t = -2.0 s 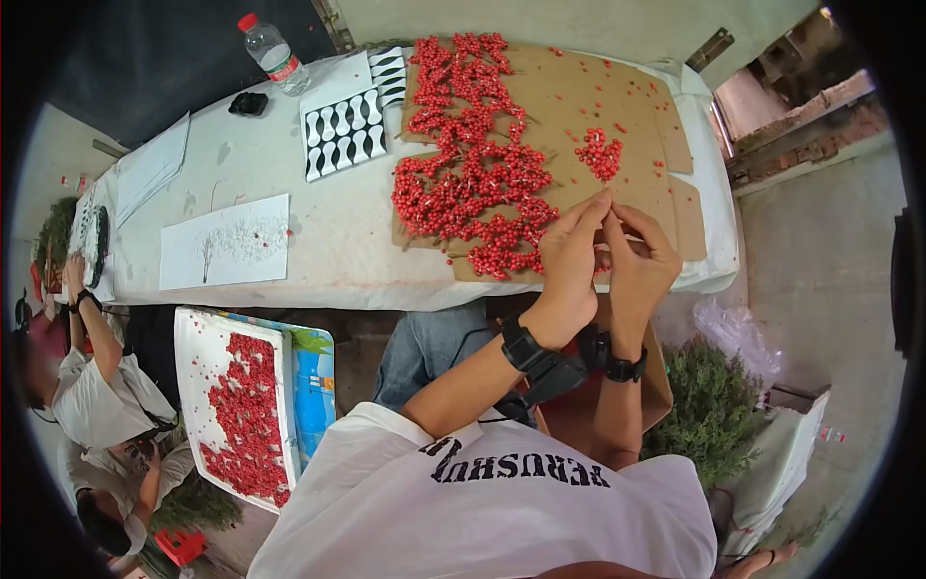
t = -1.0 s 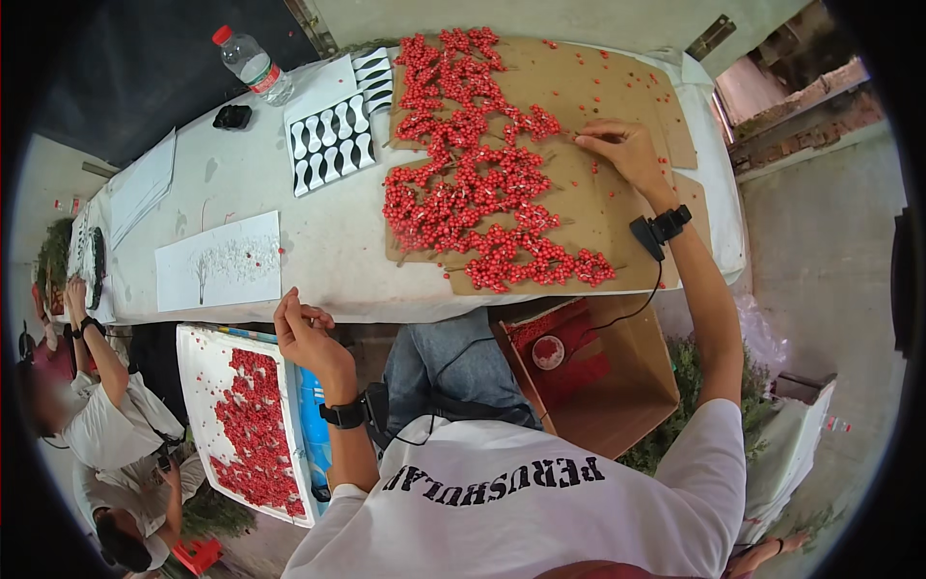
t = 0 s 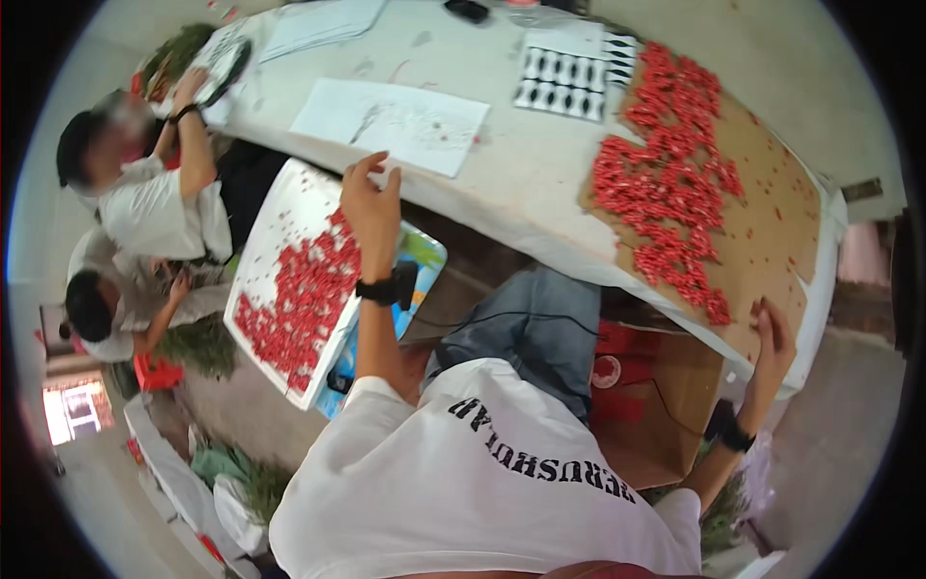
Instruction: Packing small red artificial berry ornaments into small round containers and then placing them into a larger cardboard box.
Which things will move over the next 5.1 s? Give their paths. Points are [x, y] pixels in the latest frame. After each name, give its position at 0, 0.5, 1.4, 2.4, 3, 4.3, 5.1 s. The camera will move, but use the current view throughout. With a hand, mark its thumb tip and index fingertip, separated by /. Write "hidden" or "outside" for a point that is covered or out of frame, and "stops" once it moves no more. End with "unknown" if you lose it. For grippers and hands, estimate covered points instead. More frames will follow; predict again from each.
branched berry stem: [368, 120] [352, 127] [607, 322] [637, 355] [656, 361] [648, 344] [625, 357]
small round bowl: [605, 371] [605, 371] [587, 365] [608, 330] [647, 361] [664, 383] [612, 379]
left hand: [396, 173]/[383, 156] [335, 158]/[329, 150] [569, 333]/[573, 324] [606, 363]/[609, 362] [637, 366]/[640, 367] [632, 353]/[631, 349] [610, 359]/[600, 353]
right hand: [764, 315]/[764, 302] [629, 368]/[628, 358] [591, 367]/[602, 363] [604, 337]/[622, 322] [639, 369]/[650, 356] [667, 392]/[685, 384] [606, 400]/[613, 395]

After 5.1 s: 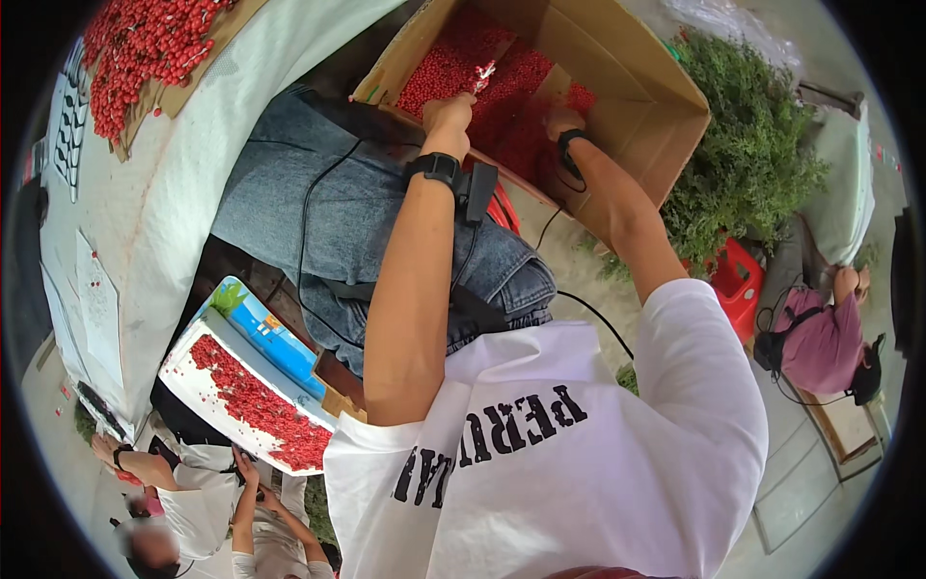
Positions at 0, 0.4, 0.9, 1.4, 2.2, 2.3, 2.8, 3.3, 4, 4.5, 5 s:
branched berry stem: [482, 75] [480, 71] [463, 66] [461, 62] [460, 66] [472, 62] [468, 67] [454, 64] [453, 66] [448, 66] [458, 69]
small round bowl: [521, 102] [507, 124] [505, 44] [531, 41] [495, 118] [509, 112] [511, 48] [509, 20] [506, 39] [505, 53] [484, 39]
left hand: [473, 96]/[462, 103] [473, 93]/[460, 100] [454, 87]/[454, 96] [456, 86]/[456, 94] [459, 82]/[453, 97] [470, 80]/[461, 94] [466, 82]/[457, 97] [462, 90]/[456, 90] [463, 88]/[462, 86] [449, 89]/[450, 95] [445, 87]/[446, 96]
right hand: [552, 120]/[553, 109] [520, 135]/[509, 118] [513, 58]/[532, 25] [533, 51]/[558, 32] [502, 115]/[496, 107] [518, 113]/[513, 103] [528, 57]/[541, 32] [507, 37]/[538, 16] [454, 95]/[459, 66] [511, 64]/[517, 48] [487, 59]/[516, 28]

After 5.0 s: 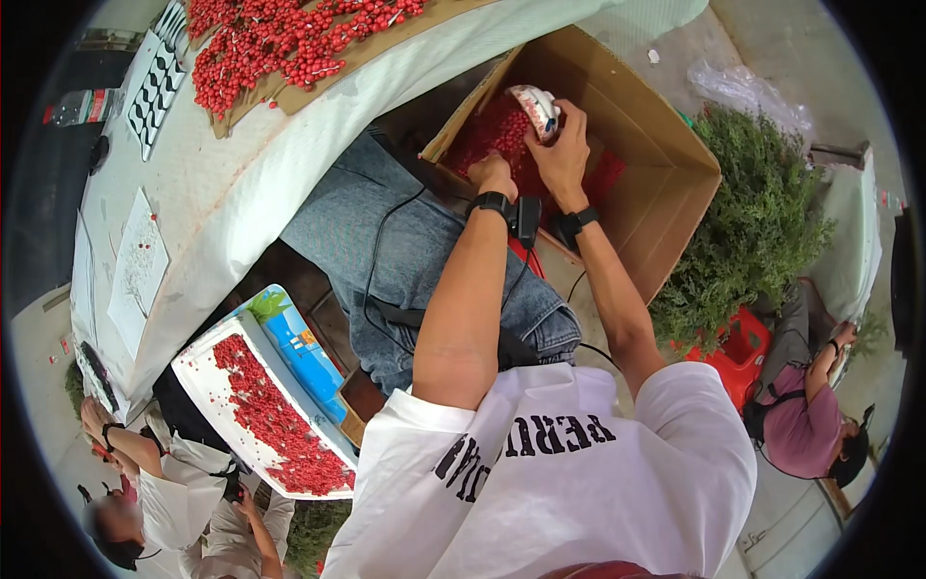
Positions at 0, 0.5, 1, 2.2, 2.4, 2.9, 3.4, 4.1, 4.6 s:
branched berry stem: [506, 136] [517, 132] [502, 141] [521, 125] [508, 125] [528, 119] [523, 114] [578, 112] outside
small round bowl: [534, 111] [553, 156] hidden hidden [528, 183] stops
left hand: [495, 151]/[494, 159] [513, 152]/[510, 155] [530, 141]/[535, 144] [525, 139]/[524, 146] [509, 143]/[504, 149] [519, 135]/[529, 136] [518, 130]/[526, 133] [527, 136]/[533, 143] [513, 150]/[518, 159]
right hand: [535, 129]/[562, 104] [550, 163]/[560, 145] [532, 143]/[521, 135] [540, 182]/[536, 170] [528, 159]/[531, 156] [533, 149]/[541, 145] [527, 146]/[536, 140] [579, 147]/[580, 146] outside

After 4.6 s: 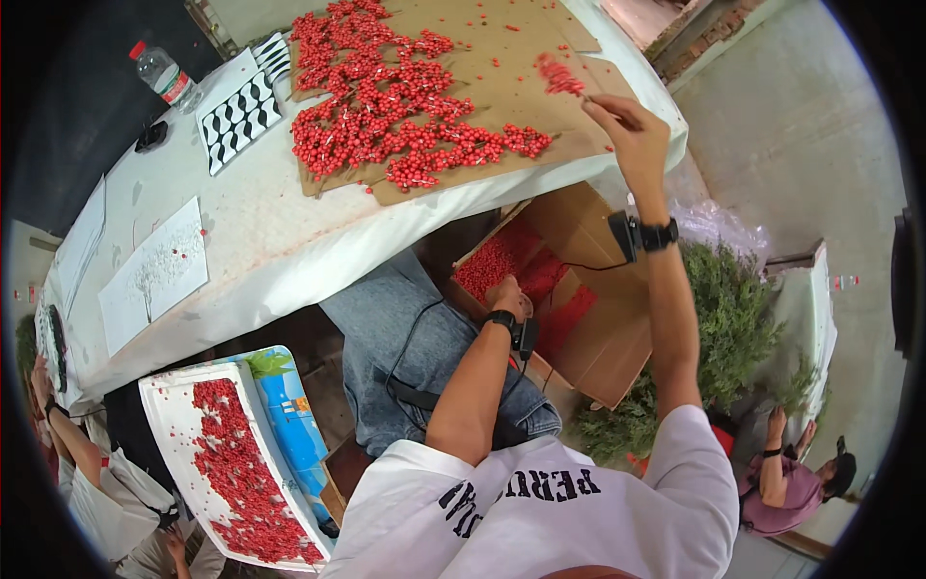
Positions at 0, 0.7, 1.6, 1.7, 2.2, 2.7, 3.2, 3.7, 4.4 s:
branched berry stem: [560, 77] [497, 114] [483, 108] [483, 108] [483, 108] hidden hidden hidden hidden
branched berry stem: [146, 292] [146, 292] [146, 292] [146, 292] [146, 292] [131, 315] [146, 282] [198, 256] [515, 220]
small round bowl: [524, 307] [524, 307] hidden hidden hidden [527, 292] [510, 316] [526, 268] [479, 280]
left hand: [510, 277]/[513, 285] [512, 280]/[514, 285] [561, 275]/[563, 270] [571, 313]/[570, 307] [229, 406]/[231, 408] [155, 327]/[152, 321] [141, 316]/[139, 321] [197, 316]/[197, 303] [480, 267]/[480, 262]
right hand: [597, 107]/[598, 99] [543, 108]/[539, 103] [642, 119]/[635, 104] [644, 180]/[636, 179] [526, 284]/[530, 275] [568, 314]/[580, 304] [523, 308]/[530, 298] [536, 272]/[548, 259] [497, 281]/[494, 265]

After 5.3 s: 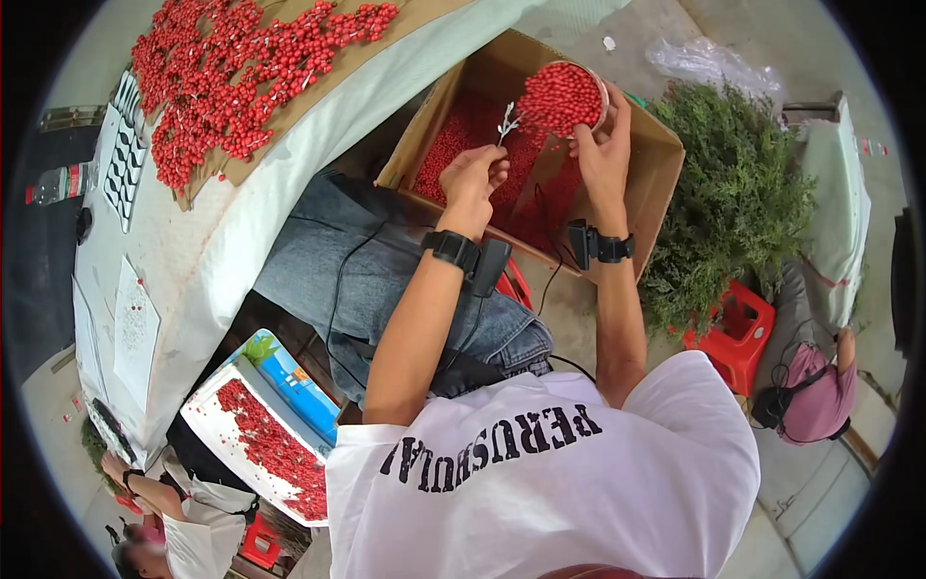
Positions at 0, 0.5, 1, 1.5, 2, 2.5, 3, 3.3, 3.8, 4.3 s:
branched berry stem: [506, 123] [487, 131] [485, 117] [475, 111] [468, 126] [463, 136] [467, 114] [472, 118] [460, 124] [482, 126]
small round bowl: [569, 98] [535, 97] [532, 137] [500, 196] [527, 150] [502, 115] [504, 117] [456, 162] [491, 148] [524, 95]
left hand: [499, 150]/[496, 147] [480, 150]/[461, 146] [500, 149]/[489, 141] [476, 143]/[476, 143] [462, 151]/[463, 150] [460, 155]/[462, 152] [479, 147]/[478, 144] [482, 147]/[480, 145] [474, 151]/[472, 146] [473, 146]/[475, 143]
right hand: [580, 123]/[605, 88] [542, 118]/[562, 84] [531, 152]/[534, 137] [512, 192]/[502, 182] [533, 167]/[537, 148] [502, 139]/[537, 111] [498, 127]/[516, 108] [508, 183]/[513, 163] [503, 156]/[495, 142] [535, 115]/[549, 87]

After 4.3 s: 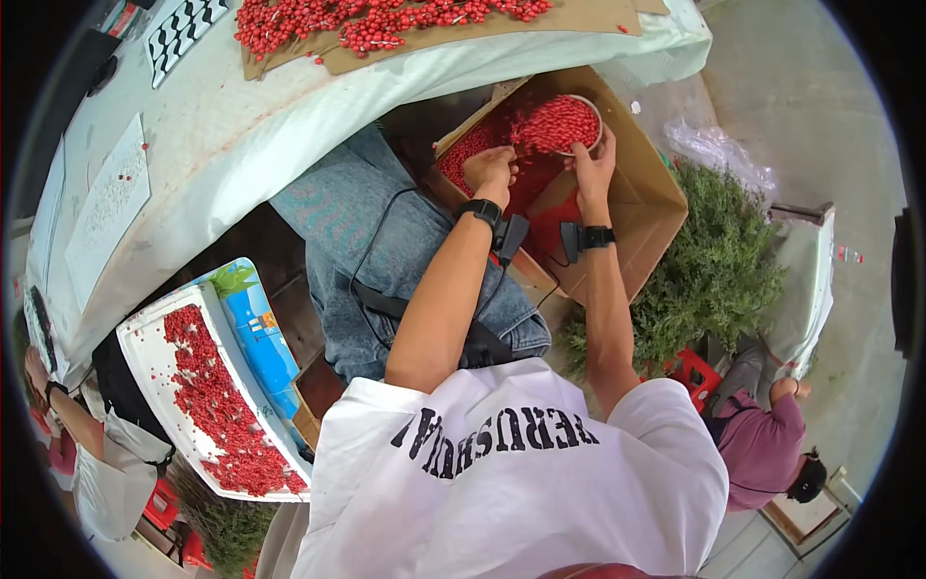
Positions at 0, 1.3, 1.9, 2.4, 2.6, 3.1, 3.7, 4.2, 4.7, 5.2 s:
branched berry stem: [532, 136] [519, 133] [509, 136] [515, 135] [516, 141] [517, 141] [525, 127] [560, 123] [580, 115] [633, 88]
small round bowl: [570, 124] [529, 136] [465, 167] [560, 146] [556, 134] [570, 130] [508, 213] [532, 197] [532, 197] hidden
left hand: [509, 153]/[511, 150] [507, 155]/[502, 152] [496, 155]/[490, 151] [500, 153]/[496, 149] [499, 155]/[497, 149] [496, 149]/[492, 145] [509, 148]/[504, 145] [541, 149]/[537, 144] [555, 142]/[559, 141] [577, 148]/[584, 148]
right hand: [575, 144]/[593, 126] [536, 145]/[554, 139] [476, 182]/[473, 166] [564, 164]/[587, 143] [558, 152]/[587, 126] [571, 147]/[600, 127] [507, 194]/[511, 187] [553, 156]/[548, 148] [569, 145]/[560, 138] [623, 122]/[621, 114]

